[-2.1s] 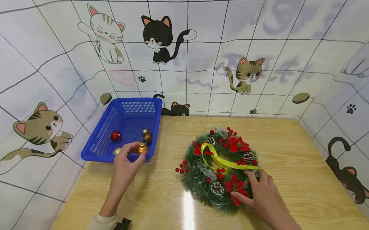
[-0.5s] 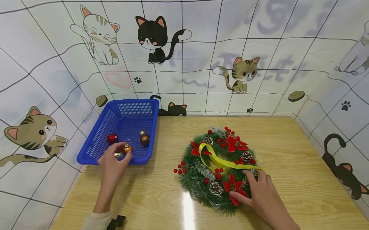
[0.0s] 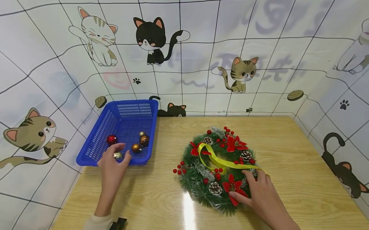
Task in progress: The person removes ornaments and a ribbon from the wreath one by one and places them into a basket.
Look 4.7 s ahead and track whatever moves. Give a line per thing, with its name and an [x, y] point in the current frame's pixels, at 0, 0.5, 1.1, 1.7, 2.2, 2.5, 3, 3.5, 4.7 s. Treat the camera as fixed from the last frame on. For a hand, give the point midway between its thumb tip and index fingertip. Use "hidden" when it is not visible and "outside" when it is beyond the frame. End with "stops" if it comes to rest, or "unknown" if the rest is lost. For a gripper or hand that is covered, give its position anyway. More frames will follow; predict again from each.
left hand: [129, 149] [134, 147] [151, 148] [166, 147] [176, 147] [182, 147] [190, 147] [195, 148] [205, 150]

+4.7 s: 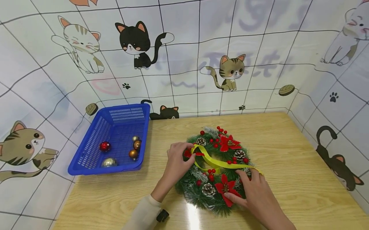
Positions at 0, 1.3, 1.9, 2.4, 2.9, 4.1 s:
yellow ribbon: [209, 158] [207, 156] [200, 158] [188, 150] [174, 146] [149, 145]
left hand: [197, 151] [191, 150] [183, 149] [169, 144] [155, 142] [129, 139]

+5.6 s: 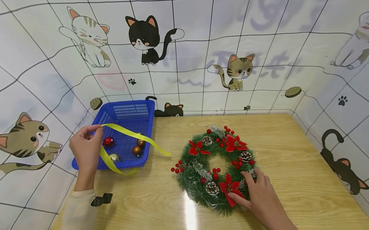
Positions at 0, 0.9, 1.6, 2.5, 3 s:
yellow ribbon: [119, 129] [117, 129] [112, 127] [122, 145] [128, 143]
left hand: [102, 127] [102, 128] [91, 129] [107, 137] [138, 140]

